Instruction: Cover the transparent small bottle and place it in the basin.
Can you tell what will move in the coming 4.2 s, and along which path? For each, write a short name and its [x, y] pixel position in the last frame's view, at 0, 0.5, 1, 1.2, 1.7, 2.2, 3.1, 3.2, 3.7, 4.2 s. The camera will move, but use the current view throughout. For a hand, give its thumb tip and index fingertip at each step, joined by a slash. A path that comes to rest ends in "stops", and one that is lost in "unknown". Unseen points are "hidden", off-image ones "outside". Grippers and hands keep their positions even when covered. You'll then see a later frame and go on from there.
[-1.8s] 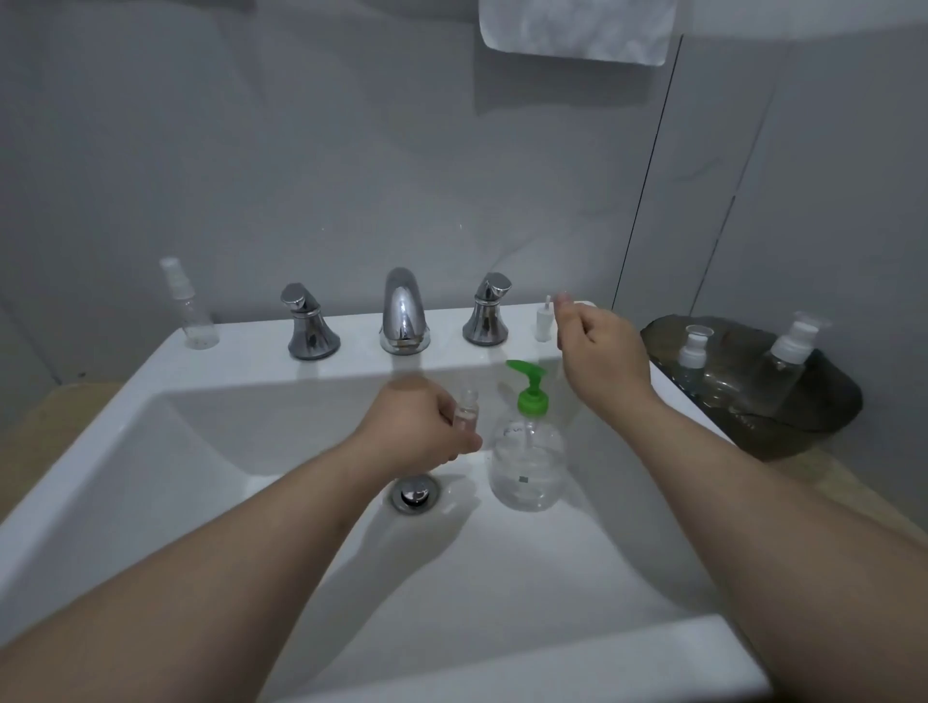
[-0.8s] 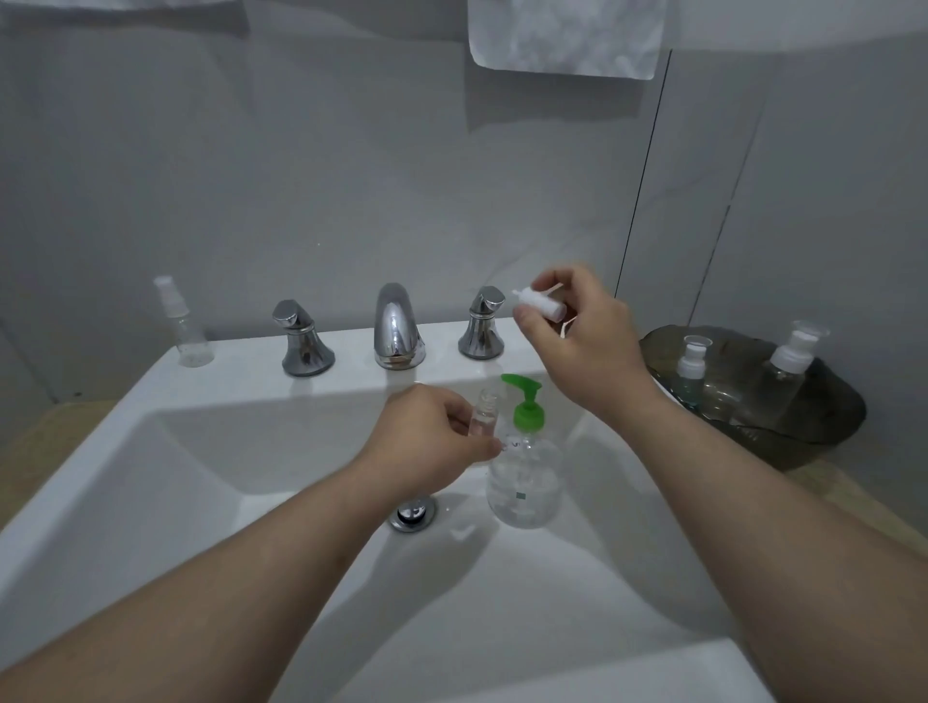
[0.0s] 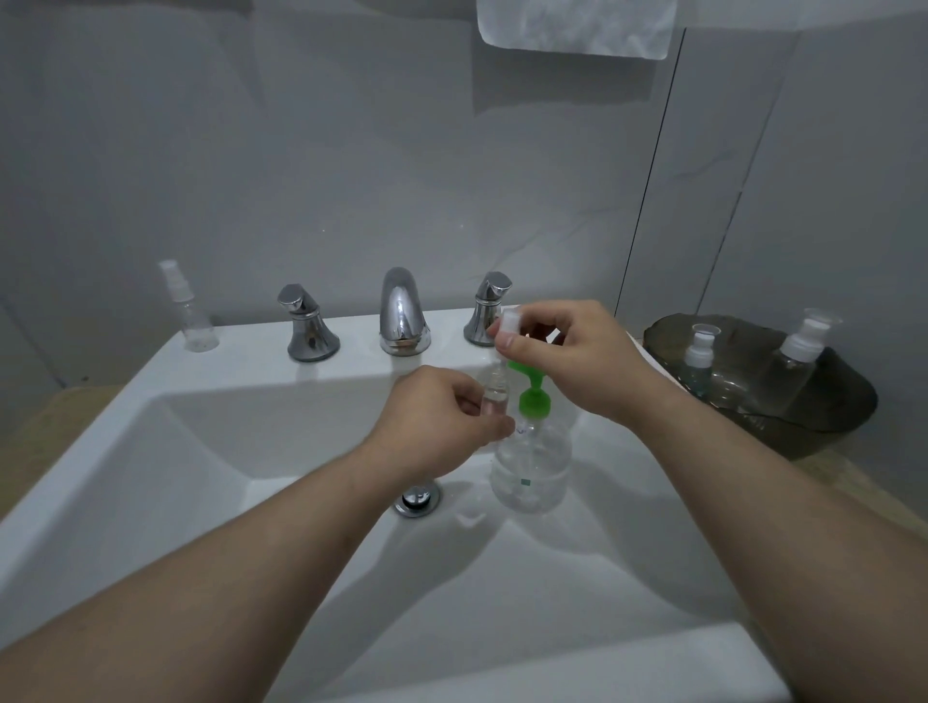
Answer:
slim transparent small bottle: [494, 401] [492, 397] [494, 396] [495, 394] [493, 385] [500, 376] [492, 364] [495, 362] [516, 360] [590, 283]
white spray cap of slim bottle: [509, 323] [502, 344] [513, 350] [514, 347] [521, 360] [541, 349] [532, 338] [533, 337] [558, 327] [648, 254]
left hand: [511, 421]/[494, 423] [510, 413]/[497, 415] [511, 414]/[495, 407] [511, 411]/[496, 403] [518, 399]/[490, 391] [484, 367]/[497, 374] [488, 374]/[481, 364] [490, 372]/[480, 363] [497, 353]/[521, 379] [498, 348]/[495, 377]
right hand: [499, 338]/[500, 352] [499, 356]/[490, 342] [484, 365]/[509, 354] [489, 367]/[493, 345] [498, 319]/[514, 374] [496, 331]/[531, 367] [502, 332]/[512, 345] [504, 329]/[514, 341] [531, 323]/[548, 339] [616, 239]/[628, 248]

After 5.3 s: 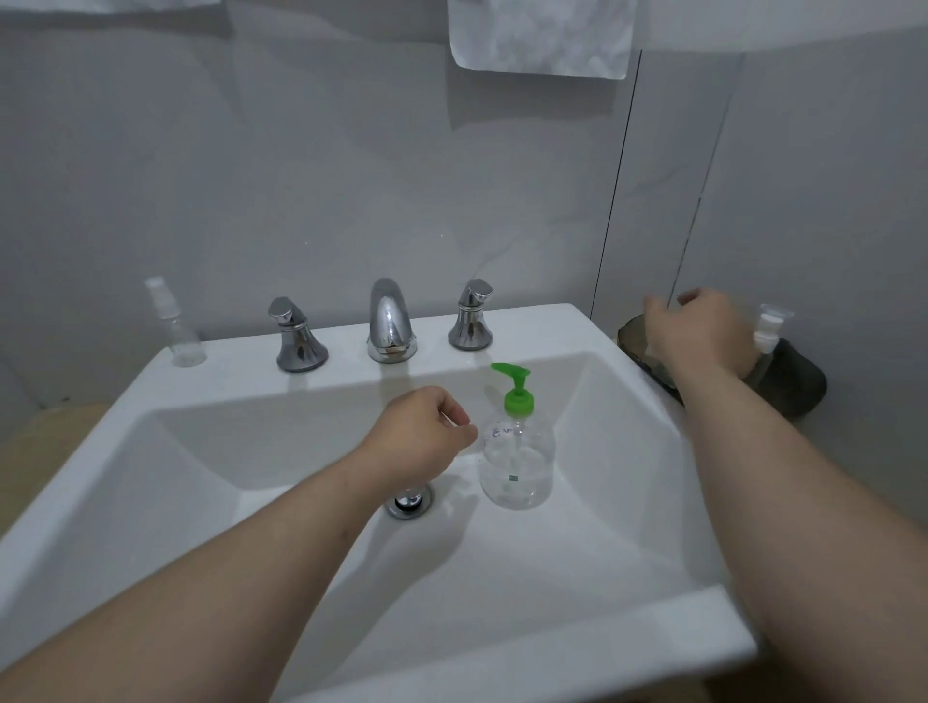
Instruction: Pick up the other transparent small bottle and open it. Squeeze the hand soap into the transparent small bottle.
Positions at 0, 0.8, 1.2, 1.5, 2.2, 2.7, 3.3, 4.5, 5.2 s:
wider transparent small bottle: [183, 342] [183, 342] [201, 332] [186, 314] [504, 311] [488, 310] [479, 294] [504, 404] [457, 420]
white spray cap of wider bottle: [161, 297] [161, 297] [170, 296] [148, 276] [533, 317] [515, 326] [515, 308] [545, 320] [543, 327]
left hand: [472, 424]/[461, 424] [193, 322]/[146, 296] [226, 354]/[201, 310] [190, 338]/[184, 308] [479, 329]/[491, 295] [475, 315]/[469, 293] [446, 302]/[446, 276] [506, 435]/[499, 420] [460, 451]/[450, 431]
right hand: [657, 298]/[675, 314] [410, 399]/[448, 426] [427, 381]/[443, 416] [436, 367]/[444, 400] [524, 268]/[507, 337] [495, 297]/[504, 332] [508, 322]/[493, 286] [543, 320]/[539, 308] [484, 418]/[494, 392]

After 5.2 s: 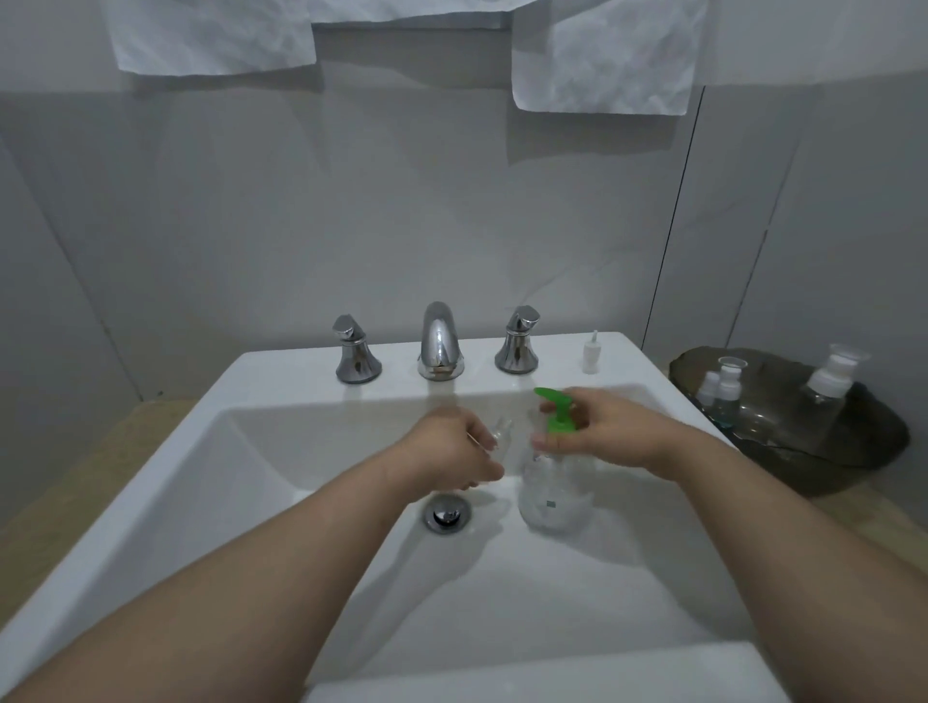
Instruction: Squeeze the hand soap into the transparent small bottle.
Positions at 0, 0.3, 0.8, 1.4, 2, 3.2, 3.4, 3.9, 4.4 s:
wider transparent small bottle: [497, 442] [484, 451] [471, 471] [470, 467] [473, 463] stops
clear soap bottle with green pump: [555, 475] [561, 477] [569, 500] stops
left hand: [500, 473]/[491, 453] [487, 481]/[475, 456] [470, 504]/[469, 486] [473, 498]/[470, 477] [479, 489]/[475, 468] [435, 474]/[465, 462] stops
right hand: [525, 443]/[537, 418] [546, 489]/[536, 440] [547, 485]/[535, 470] [524, 458]/[526, 468] [493, 392]/[504, 451] [517, 410]/[536, 442] [514, 410]/[537, 446] [499, 397]/[530, 451] [513, 403]/[536, 443]

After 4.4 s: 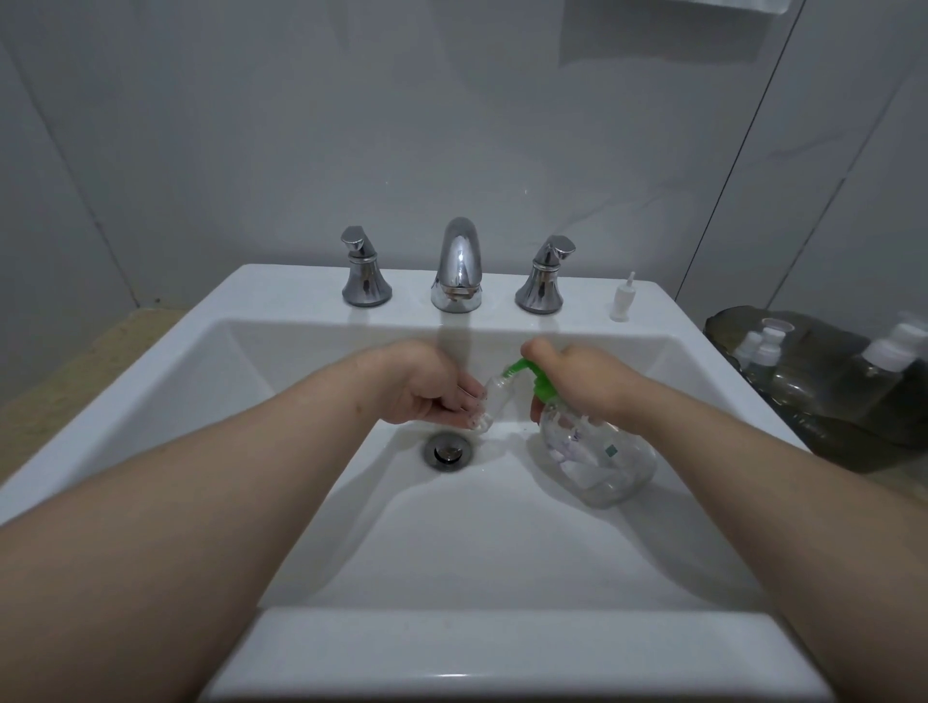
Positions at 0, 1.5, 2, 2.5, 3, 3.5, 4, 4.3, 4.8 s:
left hand: [446, 409]/[478, 403] [478, 436]/[494, 408] [432, 414]/[488, 406] [433, 413]/[487, 409] [452, 417]/[495, 406] [483, 431]/[500, 406] [465, 436]/[497, 411] stops
right hand: [532, 342]/[552, 386] [532, 337]/[544, 397] [538, 343]/[550, 399] [538, 346]/[553, 389] [528, 333]/[544, 391] [530, 336]/[542, 394] [535, 341]/[538, 407] [538, 343]/[548, 399] [536, 347]/[551, 390]

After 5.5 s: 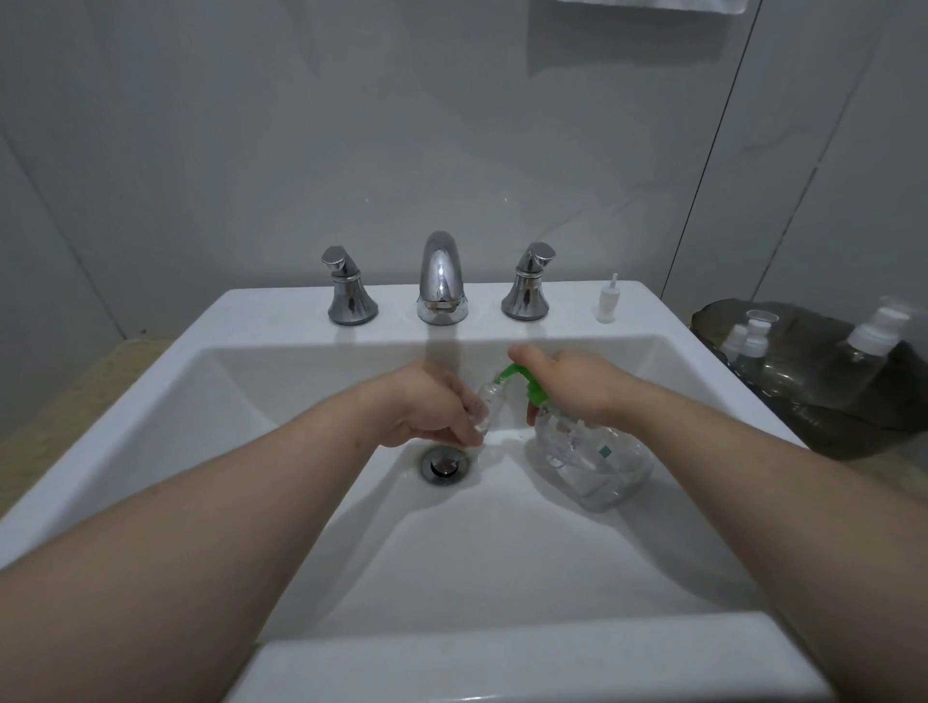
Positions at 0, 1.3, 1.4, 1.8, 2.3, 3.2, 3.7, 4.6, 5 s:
clear soap bottle with green pump: [587, 449] [588, 449] [588, 449] [587, 448] [589, 447] [588, 447] [584, 449] [570, 447] [573, 465]
left hand: [473, 447]/[481, 424] [489, 447]/[483, 425] [491, 448]/[485, 424] [492, 446]/[484, 426] [493, 438]/[485, 420] [499, 443]/[488, 426] [495, 436]/[483, 424] [501, 445]/[483, 433] [446, 423]/[485, 420]
right hand: [514, 343]/[542, 395] [521, 360]/[548, 398] [520, 358]/[549, 398] [515, 356]/[543, 402] [516, 344]/[536, 396] [524, 356]/[536, 374] [507, 349]/[547, 402] [523, 353]/[550, 409] [534, 355]/[560, 413]

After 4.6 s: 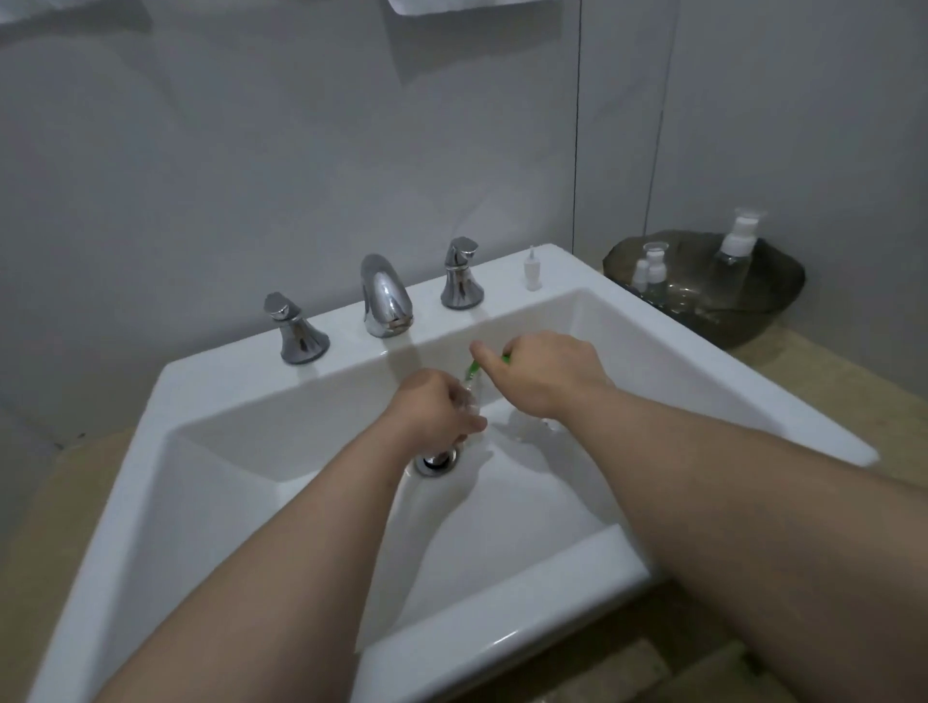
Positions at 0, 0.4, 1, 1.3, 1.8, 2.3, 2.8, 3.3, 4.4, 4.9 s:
wider transparent small bottle: [467, 400] [465, 407] [472, 414] [464, 409] [468, 410] [466, 411] [467, 410] [467, 404] [513, 379] [573, 307]
clear soap bottle with green pump: [539, 406] [546, 419] [551, 422] [549, 420] [548, 420] [548, 422] [547, 421] [547, 419] [539, 411] [534, 396]
left hand: [482, 424]/[463, 419] [428, 421]/[461, 407] [455, 400]/[470, 412] [456, 400]/[467, 406] [464, 402]/[473, 409] [457, 380]/[471, 401] [462, 376]/[473, 398] [466, 371]/[481, 398] [501, 347]/[531, 372] [528, 372]/[503, 330]
right hand: [477, 340]/[513, 380] [486, 338]/[522, 380] [489, 348]/[522, 383] [472, 341]/[516, 382] [488, 343]/[522, 381] [477, 341]/[519, 381] [486, 343]/[519, 381] [474, 334]/[519, 380] [495, 369]/[512, 356] [562, 295]/[577, 297]

